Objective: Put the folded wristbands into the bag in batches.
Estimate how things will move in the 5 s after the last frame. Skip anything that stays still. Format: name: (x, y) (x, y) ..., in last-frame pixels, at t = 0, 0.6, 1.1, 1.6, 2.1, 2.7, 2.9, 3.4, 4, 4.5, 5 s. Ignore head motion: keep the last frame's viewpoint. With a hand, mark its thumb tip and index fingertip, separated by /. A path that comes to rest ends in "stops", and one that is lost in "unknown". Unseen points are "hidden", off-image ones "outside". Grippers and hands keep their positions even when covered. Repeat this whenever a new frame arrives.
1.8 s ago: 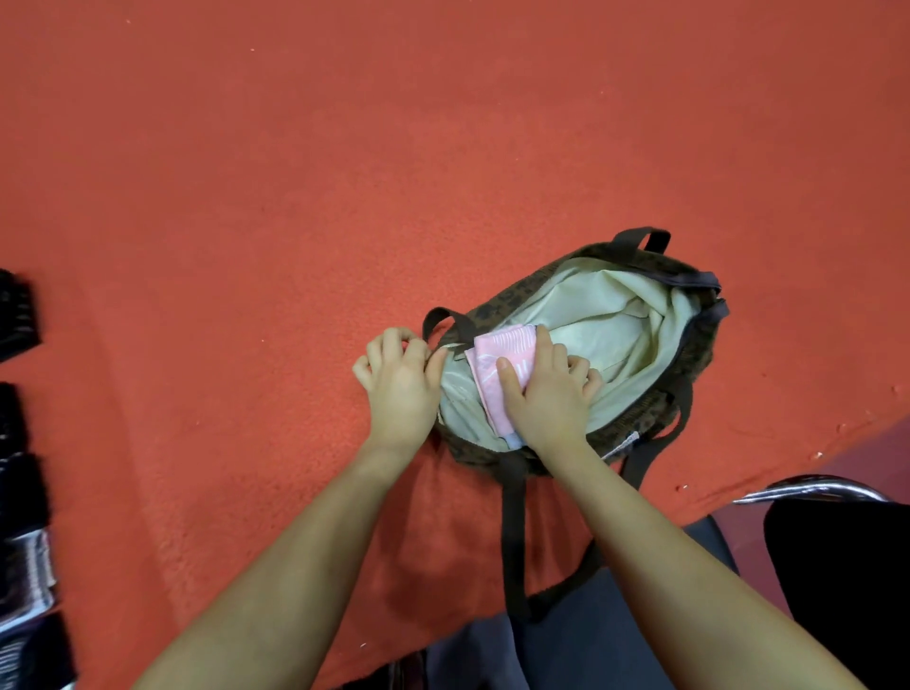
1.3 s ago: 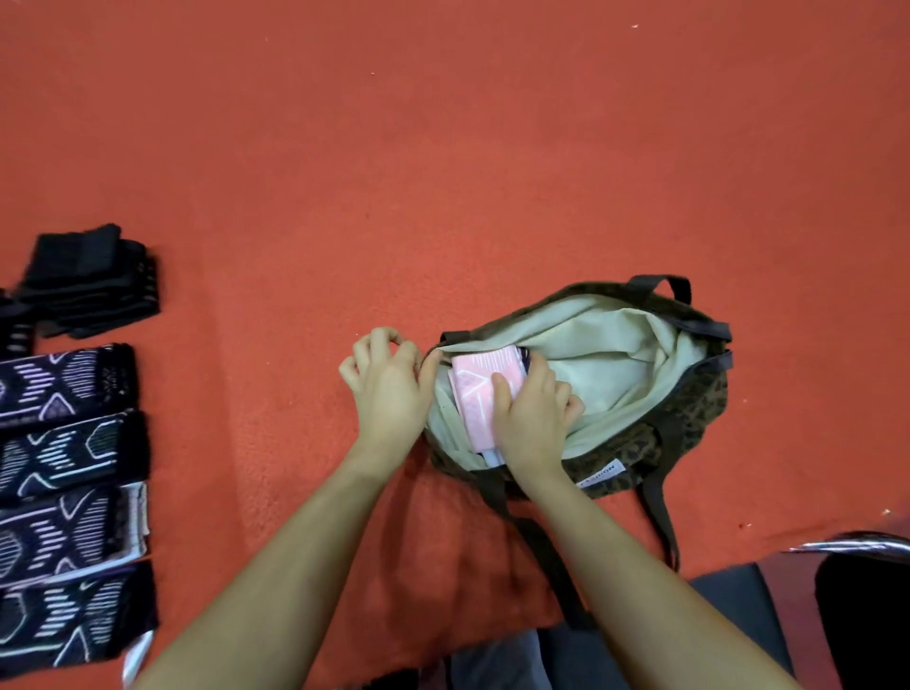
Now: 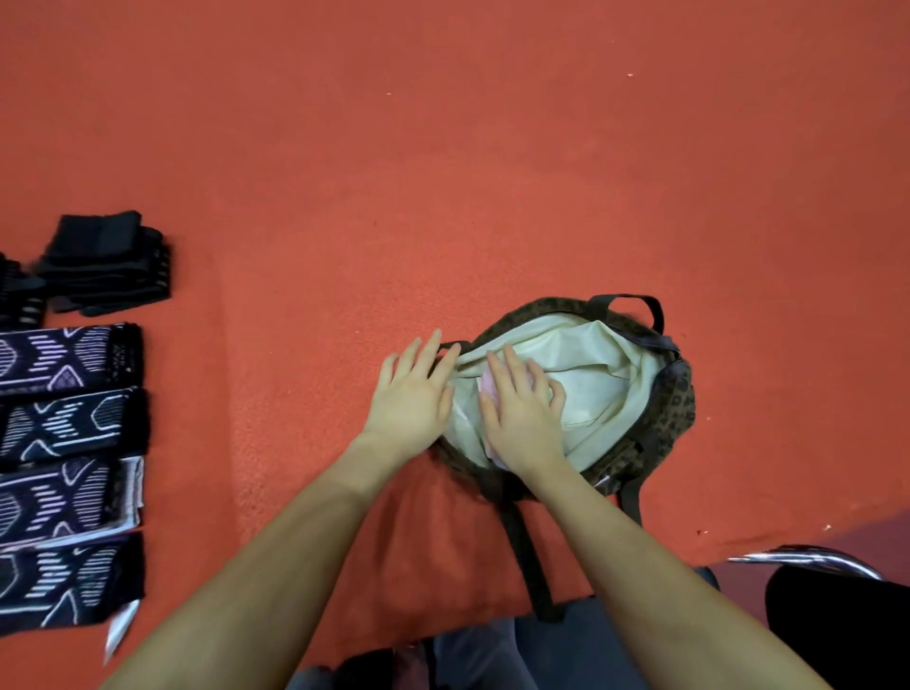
black and purple patterned wristbands: (68, 359) (68, 359) (82, 363) (96, 369) (97, 362) (256, 357) (385, 350) (564, 390) (575, 398) (568, 410) (585, 418)
left hand: (450, 380)/(453, 344) (134, 387)/(137, 349) (36, 337)/(47, 308) (58, 363)/(73, 334) (60, 343)/(61, 320) (240, 337)/(237, 308) (376, 326)/(367, 296) (596, 359)/(593, 337) (568, 374)/(576, 329) (564, 387)/(577, 350) (459, 353)/(464, 310)
right hand: (485, 391)/(490, 360) (170, 362)/(203, 337) (75, 339)/(105, 307) (86, 358)/(106, 320) (79, 352)/(117, 327) (256, 343)/(283, 310) (397, 335)/(418, 306) (598, 382)/(611, 389) (600, 411)/(614, 423) (590, 397)/(602, 373) (496, 369)/(505, 353)

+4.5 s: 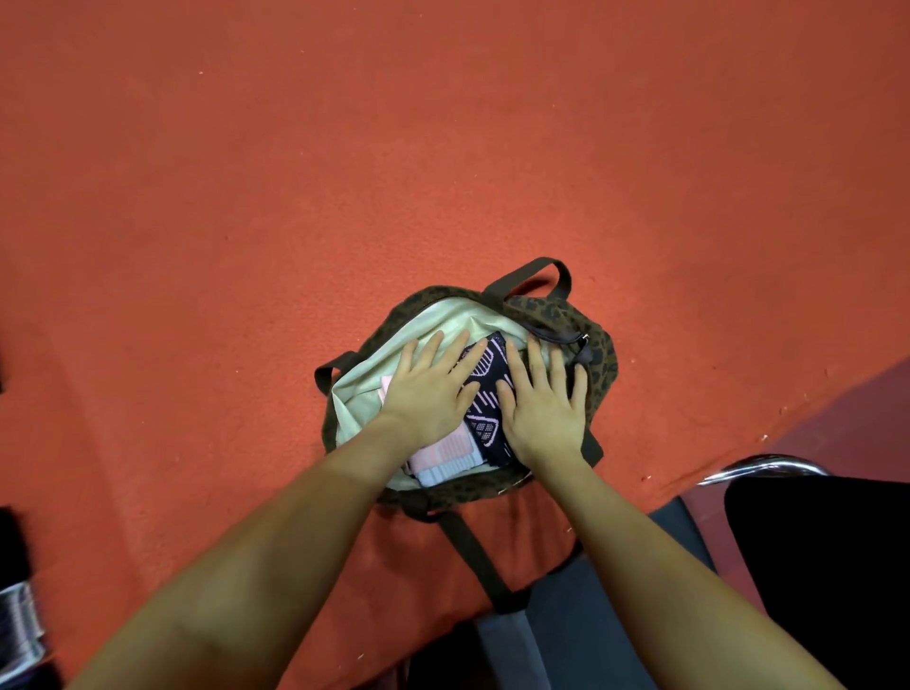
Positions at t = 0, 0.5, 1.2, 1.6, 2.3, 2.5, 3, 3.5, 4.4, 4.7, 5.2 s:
black and purple patterned wristbands: (486, 398) (508, 402) stops
black and white patterned wristbands: outside outside outside outside outside (24, 513) (354, 405) (544, 353) (556, 356) (573, 348) (534, 320)
left hand: (474, 378)/(480, 332) (335, 383)/(330, 331) outside outside outside outside (323, 374)/(320, 346) (545, 311)/(538, 299) (543, 316)/(514, 285) (564, 328)/(535, 279) (498, 357)/(467, 312)
right hand: (504, 381)/(516, 346) (384, 387)/(398, 361) outside outside outside outside/(32, 477) (351, 383)/(370, 372) (560, 335)/(560, 344) (608, 304)/(593, 321) (615, 306)/(605, 316) (517, 336)/(520, 292)

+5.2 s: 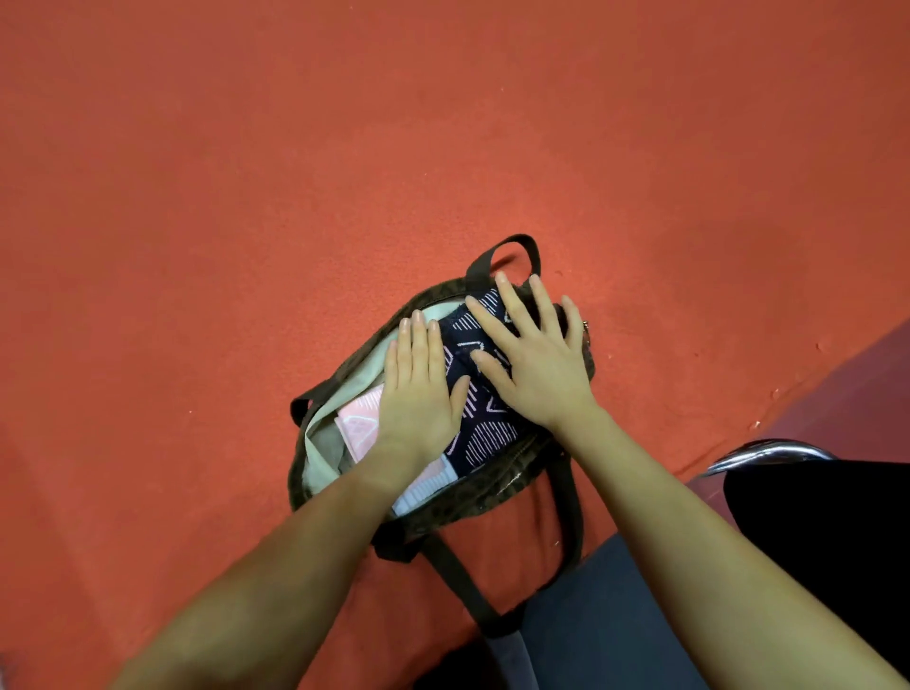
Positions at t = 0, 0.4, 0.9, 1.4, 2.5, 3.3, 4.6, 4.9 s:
black and white patterned wristbands: (491, 330) (491, 323) (516, 349) (528, 369) stops
black and purple patterned wristbands with pale edges: outside outside outside outside outside outside (173, 522) (362, 451)
left hand: (460, 371)/(424, 325) (454, 372)/(428, 327) (461, 372)/(422, 314) (332, 395)/(315, 345) outside outside (119, 526)/(119, 470) (351, 435)/(330, 379)
right hand: (475, 348)/(475, 299) (464, 354)/(461, 314) (479, 362)/(480, 325) (382, 373)/(380, 334) outside outside (155, 517)/(193, 447) (364, 434)/(396, 388)

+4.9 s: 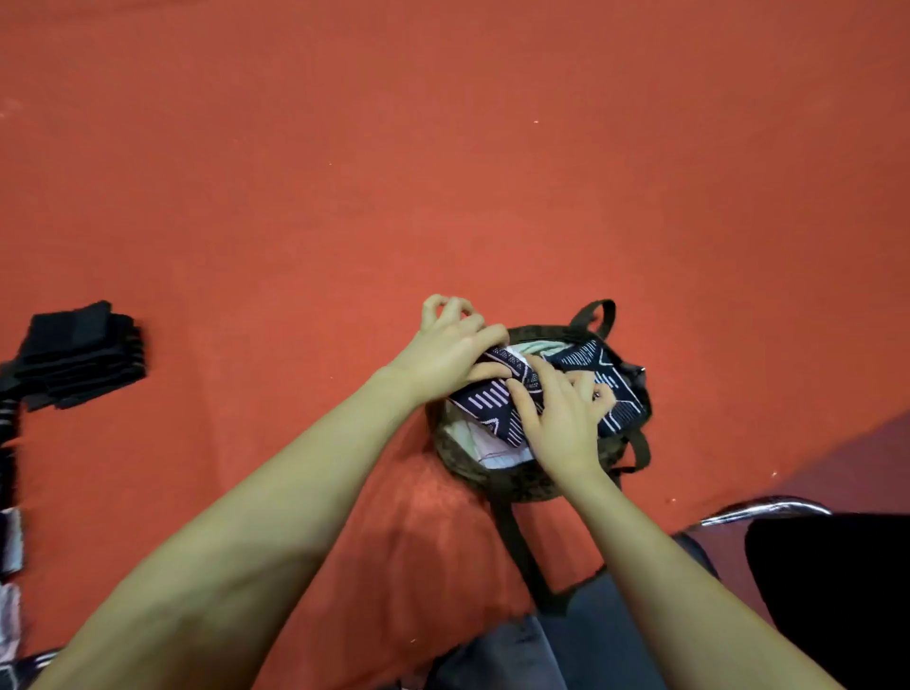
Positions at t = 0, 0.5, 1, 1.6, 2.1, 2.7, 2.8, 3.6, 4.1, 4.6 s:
black and purple patterned wristbands with pale edges: (498, 398) (498, 419) (494, 417) (476, 410) (471, 408) (482, 419) stops
black and white patterned wristbands with tag: (74, 676) (74, 676) (74, 676) (74, 676) (74, 676) (74, 676) (74, 676) (70, 666) (203, 499) (498, 373)
left hand: (514, 369)/(491, 342) (507, 391)/(503, 346) (489, 388)/(499, 353) (423, 416)/(409, 424) (409, 397)/(398, 412) (231, 485)/(233, 463) (167, 534)/(174, 508) (53, 657)/(62, 631) (201, 469)/(197, 454) (486, 336)/(474, 332)
right hand: (513, 377)/(526, 361) (515, 412)/(525, 414) (504, 388)/(508, 372) (453, 409)/(459, 376) (446, 395)/(461, 353) (262, 476)/(280, 450) (198, 517)/(223, 493) (82, 643)/(102, 608) (224, 477)/(246, 453) (512, 348)/(515, 343)

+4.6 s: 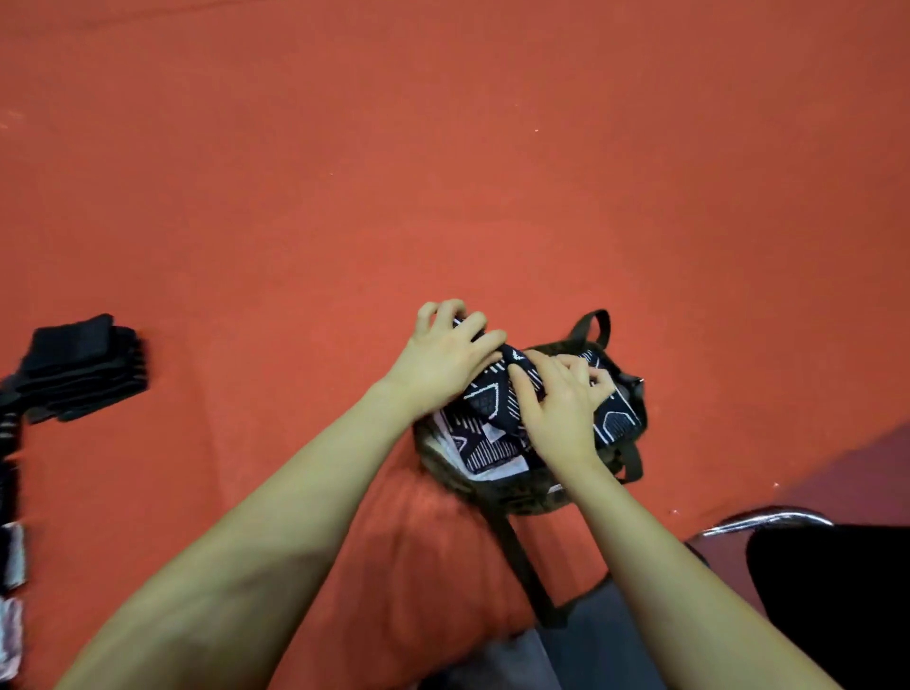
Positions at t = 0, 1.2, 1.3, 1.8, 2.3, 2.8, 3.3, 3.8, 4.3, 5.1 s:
black and white patterned wristbands with tag: (500, 390) (528, 401) (513, 394) (546, 420) stops
black and white patterned wristbands: outside outside outside outside outside outside (4, 489) (67, 482) (67, 491) (86, 481)
left hand: (489, 351)/(476, 346) (515, 392)/(522, 356) (493, 395)/(499, 353) (186, 465)/(181, 409) outside outside outside (58, 469)/(40, 444) (63, 478)/(49, 446) (94, 467)/(87, 424)
right hand: (514, 363)/(518, 357) (540, 395)/(547, 368) (520, 394)/(527, 370) (232, 455)/(255, 436) outside outside (14, 484)/(52, 450) (74, 468)/(109, 437) (85, 481)/(115, 455) (139, 470)/(154, 434)

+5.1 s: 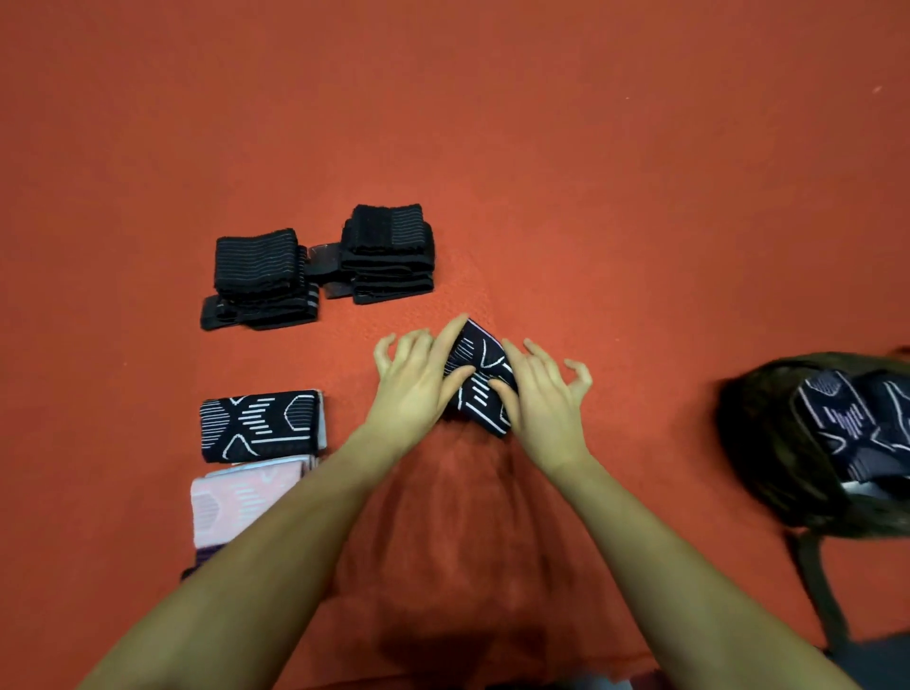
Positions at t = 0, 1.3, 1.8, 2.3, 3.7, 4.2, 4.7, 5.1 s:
black and white patterned wristbands: (479, 377) outside outside outside hidden hidden hidden hidden
black and white patterned wristbands: (262, 425) (262, 425) (262, 425) (262, 425) (273, 431) (310, 421) (355, 420) (390, 417)
left hand: (469, 364)/(460, 317) outside outside (793, 364)/(741, 329) (266, 418)/(252, 387) (297, 405)/(284, 388) (345, 394)/(323, 374) (376, 394)/(355, 373)
right hand: (492, 377)/(503, 344) outside outside (832, 368)/(806, 352) (277, 416)/(293, 382) (315, 404)/(334, 383) (360, 407)/(379, 392) (394, 408)/(412, 397)

